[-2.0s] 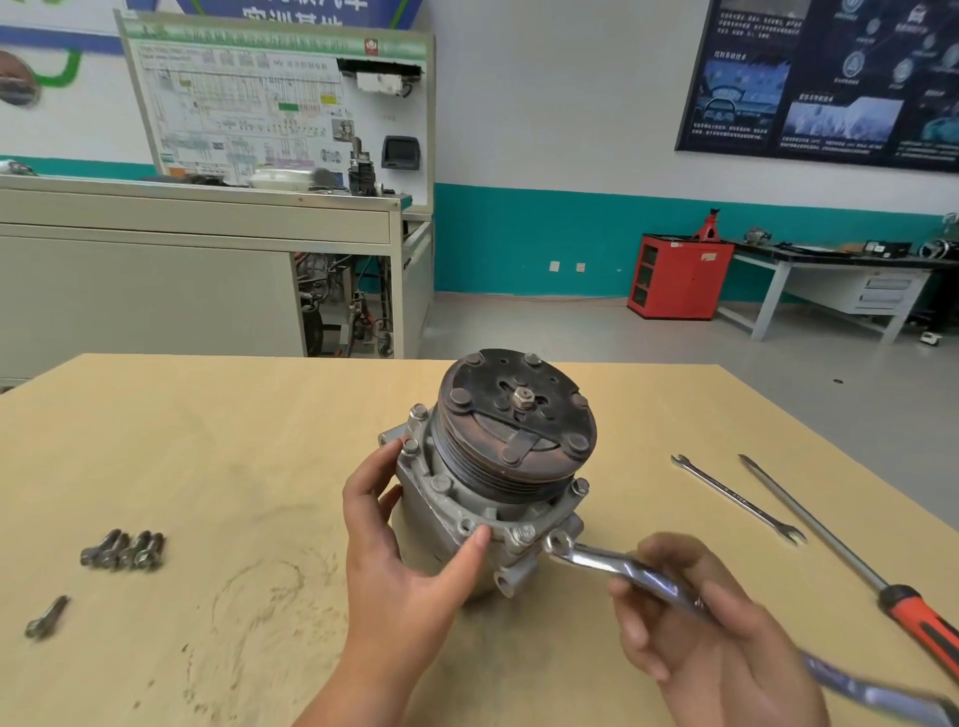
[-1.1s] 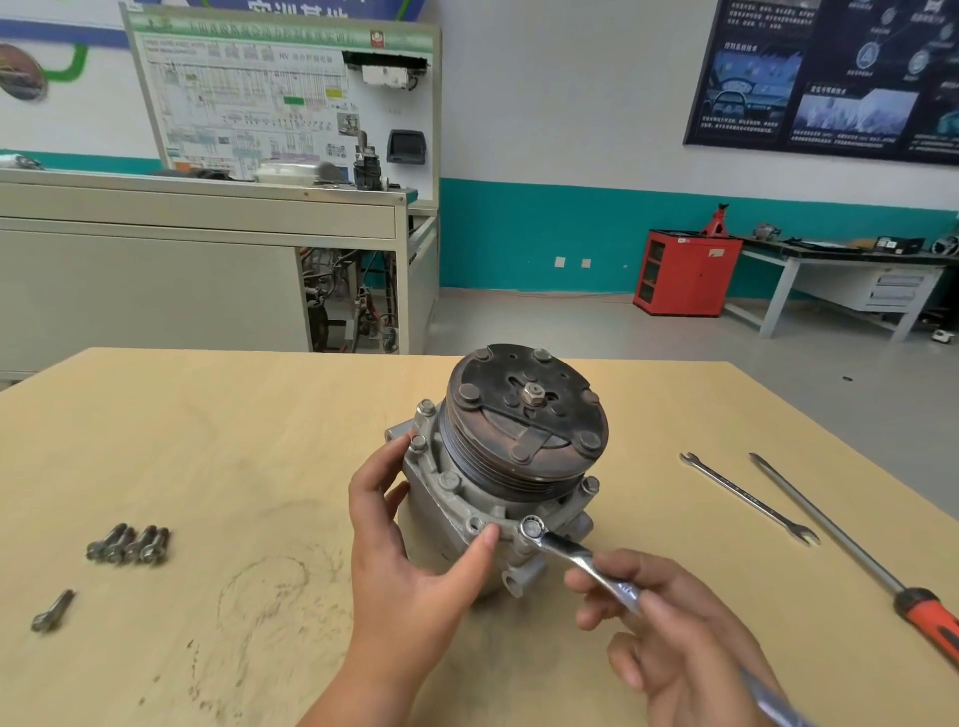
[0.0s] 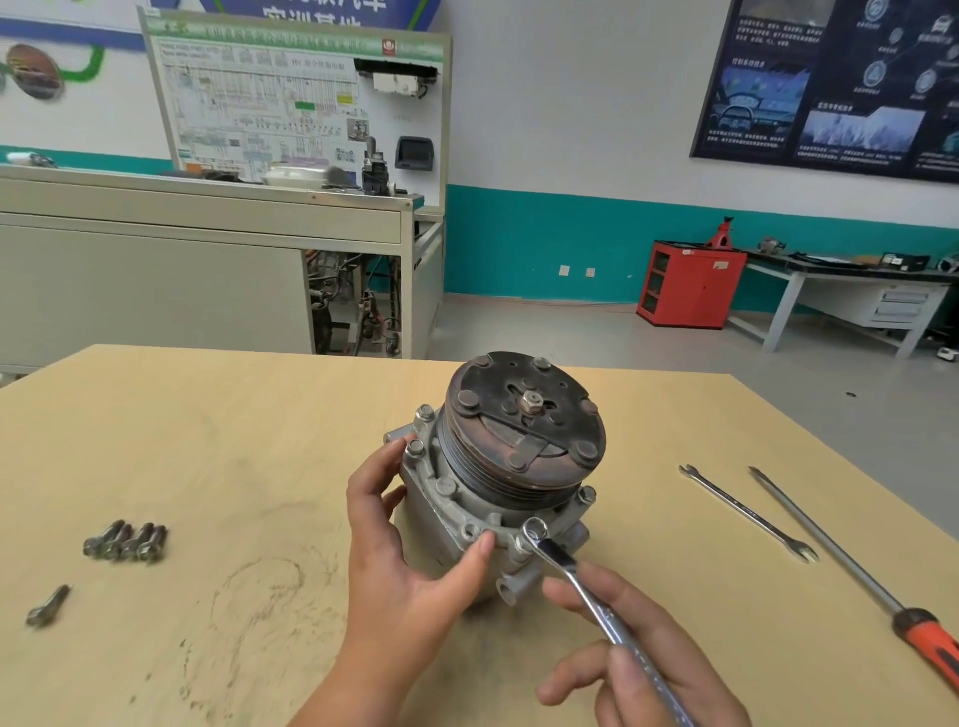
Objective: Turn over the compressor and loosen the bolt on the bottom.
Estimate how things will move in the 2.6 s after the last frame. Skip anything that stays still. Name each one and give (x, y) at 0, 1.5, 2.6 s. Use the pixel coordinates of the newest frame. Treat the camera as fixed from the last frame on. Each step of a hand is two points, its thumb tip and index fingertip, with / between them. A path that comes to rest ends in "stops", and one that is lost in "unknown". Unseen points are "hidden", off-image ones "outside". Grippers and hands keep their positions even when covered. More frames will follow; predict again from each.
chrome offset ring wrench: (629, 648) (677, 589) (644, 614)
steel hex bolt: (521, 546) (512, 538) (140, 646)
left hand: (495, 539)/(419, 436) (524, 543)/(524, 526) (188, 678)/(167, 647)
right hand: (598, 668)/(571, 612) (641, 554)/(628, 543) outside/(205, 681)

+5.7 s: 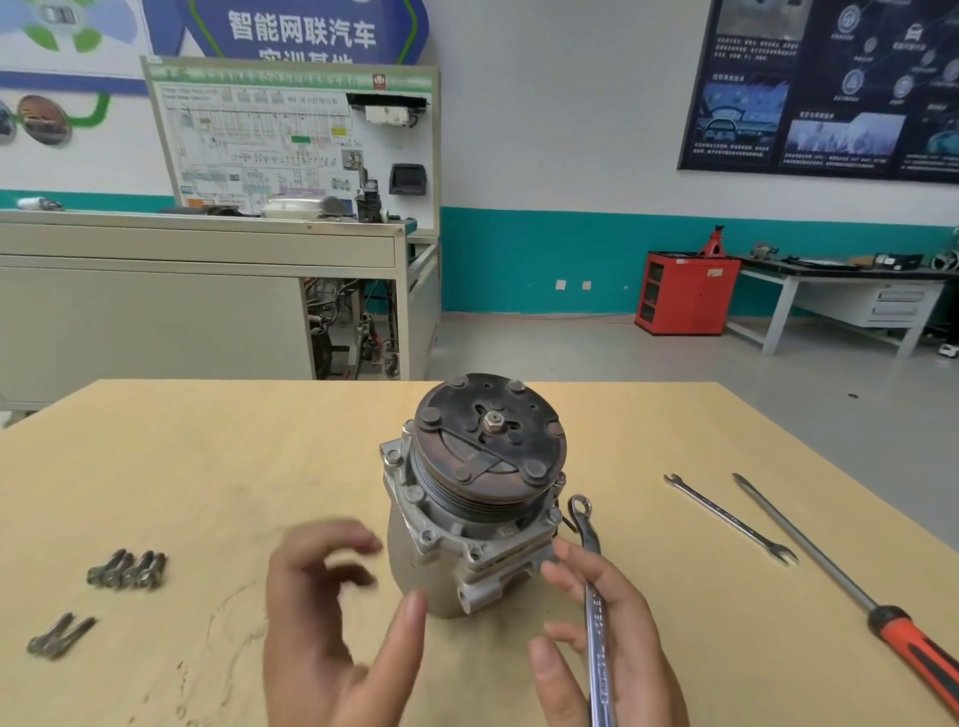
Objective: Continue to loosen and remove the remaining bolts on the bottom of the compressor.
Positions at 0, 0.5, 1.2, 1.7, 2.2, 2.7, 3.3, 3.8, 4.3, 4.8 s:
chrome offset ring wrench: hidden (525, 634) (531, 641) (589, 634) (687, 544) (724, 548) (649, 633) (716, 581) (614, 631) (665, 512)

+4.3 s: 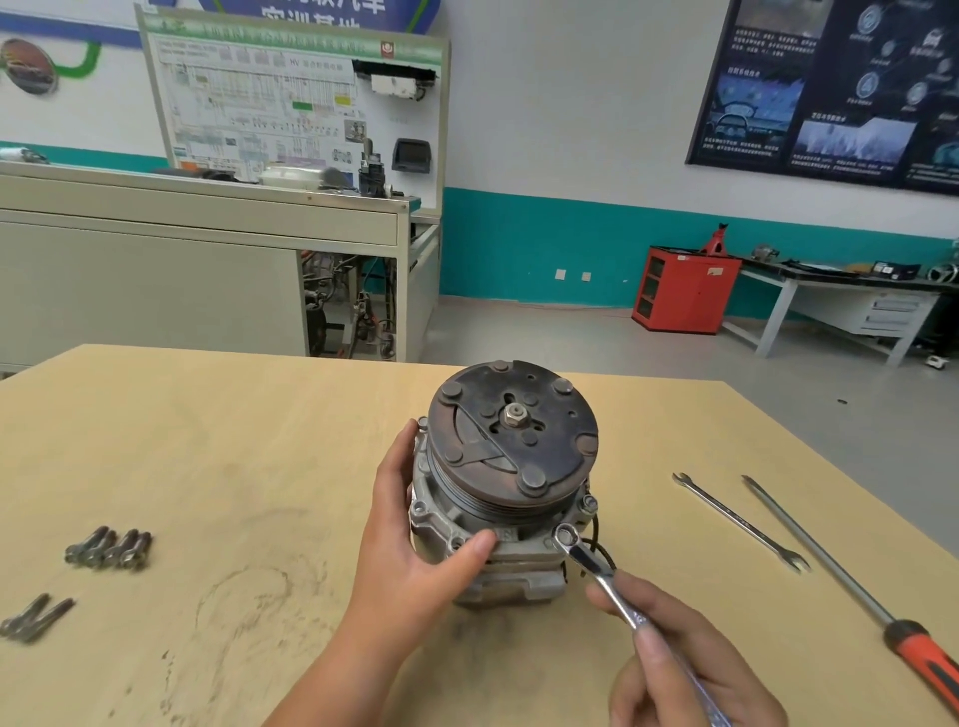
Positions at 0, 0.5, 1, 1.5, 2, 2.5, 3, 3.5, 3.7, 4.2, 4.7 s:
chrome offset ring wrench: (670, 660) (721, 524) (641, 668) (671, 656) (700, 487) (709, 635) (749, 612) (758, 551) (729, 620) (716, 640) (735, 518)
left hand: (494, 541)/(425, 423) (475, 529)/(420, 421) (477, 524)/(425, 423) (477, 525)/(425, 421) (479, 526)/(426, 422) (494, 538)/(425, 422) (490, 537)/(423, 424) (487, 536)/(422, 422) stops
right hand: (632, 653)/(594, 605) (690, 491)/(627, 495) (623, 664)/(562, 611) (653, 634)/(590, 593) (650, 503)/(613, 513) (664, 635)/(665, 573) (677, 589)/(616, 558) (735, 516)/(654, 523) (664, 598)/(684, 607) (662, 611)/(607, 568) (705, 492)/(668, 505)

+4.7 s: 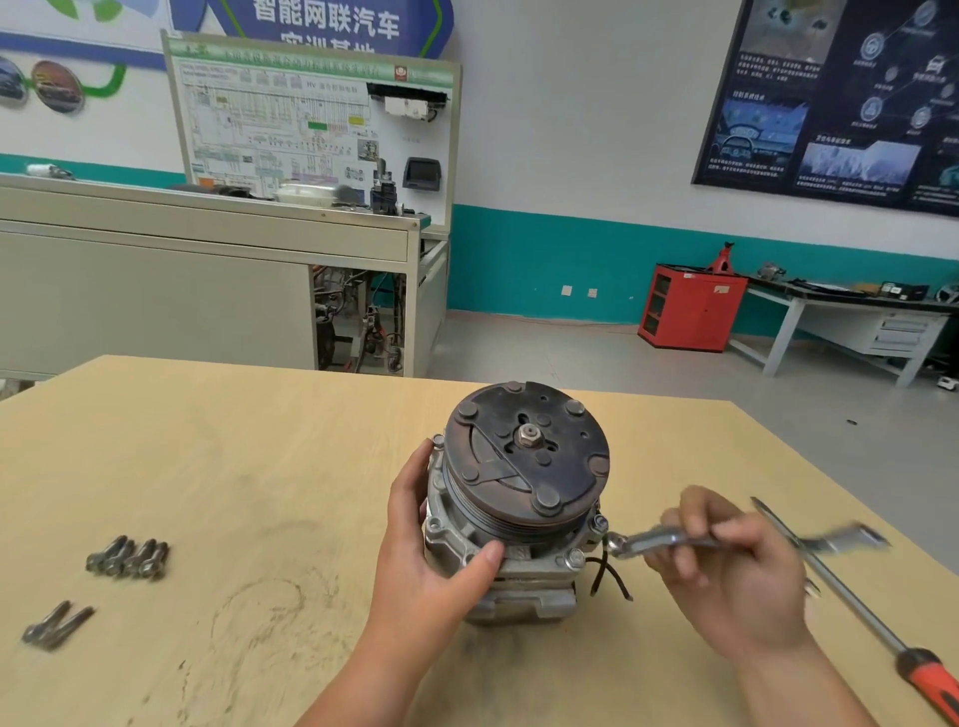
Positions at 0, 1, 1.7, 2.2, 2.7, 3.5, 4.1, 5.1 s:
chrome offset ring wrench: (745, 541) (676, 475) (675, 669) (761, 530) (759, 566) (681, 487) (724, 673) (690, 497)
right hand: (716, 514)/(679, 526) (648, 491)/(621, 510) (650, 676)/(609, 608) (675, 539)/(621, 554) (684, 510)/(637, 495) (631, 486)/(622, 514) (852, 698)/(691, 686) (656, 476)/(633, 491)

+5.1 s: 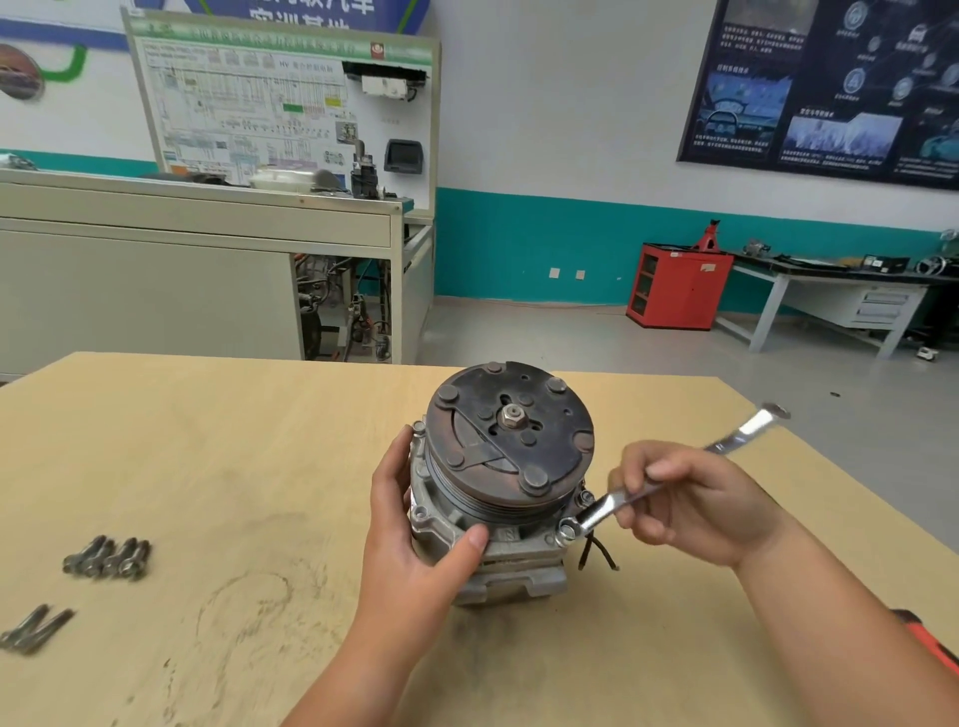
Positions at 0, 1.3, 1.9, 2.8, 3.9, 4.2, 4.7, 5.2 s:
chrome offset ring wrench: (674, 472) (748, 539) (699, 631) (697, 629) (780, 588) (688, 632) (656, 453) (655, 653)
right hand: (640, 452)/(618, 469) (677, 500)/(677, 509) (657, 614)/(600, 601) (650, 638)/(624, 602) (709, 573)/(668, 535) (651, 616)/(594, 591) (623, 447)/(596, 470) (612, 671)/(591, 596)

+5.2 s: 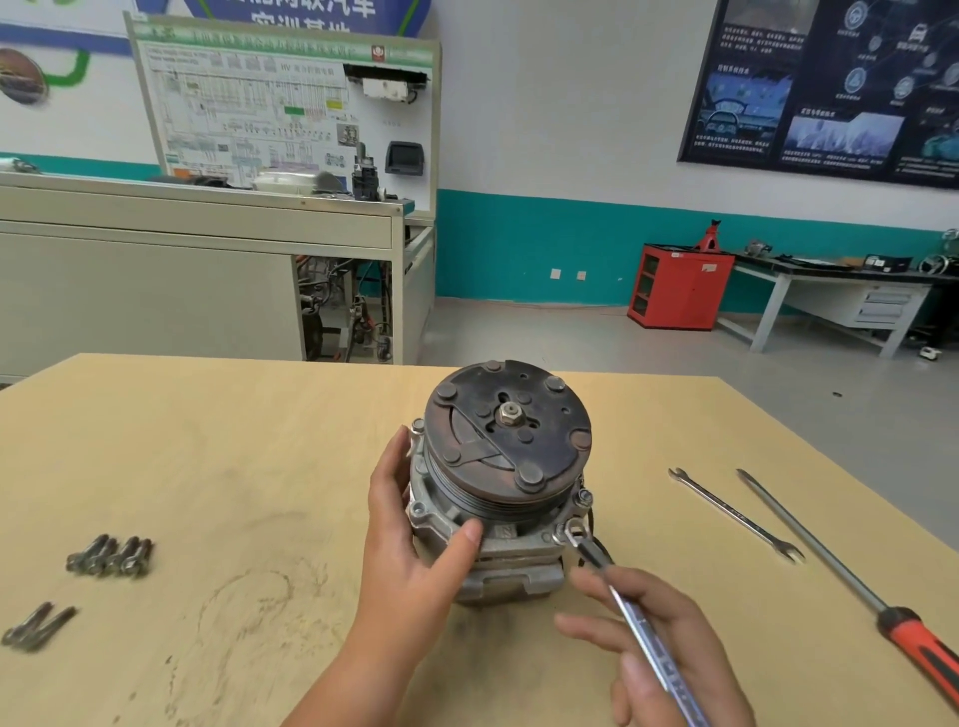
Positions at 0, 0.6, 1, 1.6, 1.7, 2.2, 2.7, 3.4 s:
chrome offset ring wrench: (652, 648) (739, 525) (624, 432) hidden hidden hidden hidden hidden
left hand: (479, 523)/(416, 425) (543, 577)/(585, 544) (532, 578)/(579, 515) unknown
right hand: (610, 666)/(589, 592) (684, 474)/(624, 477) (619, 386)/(604, 420) unknown

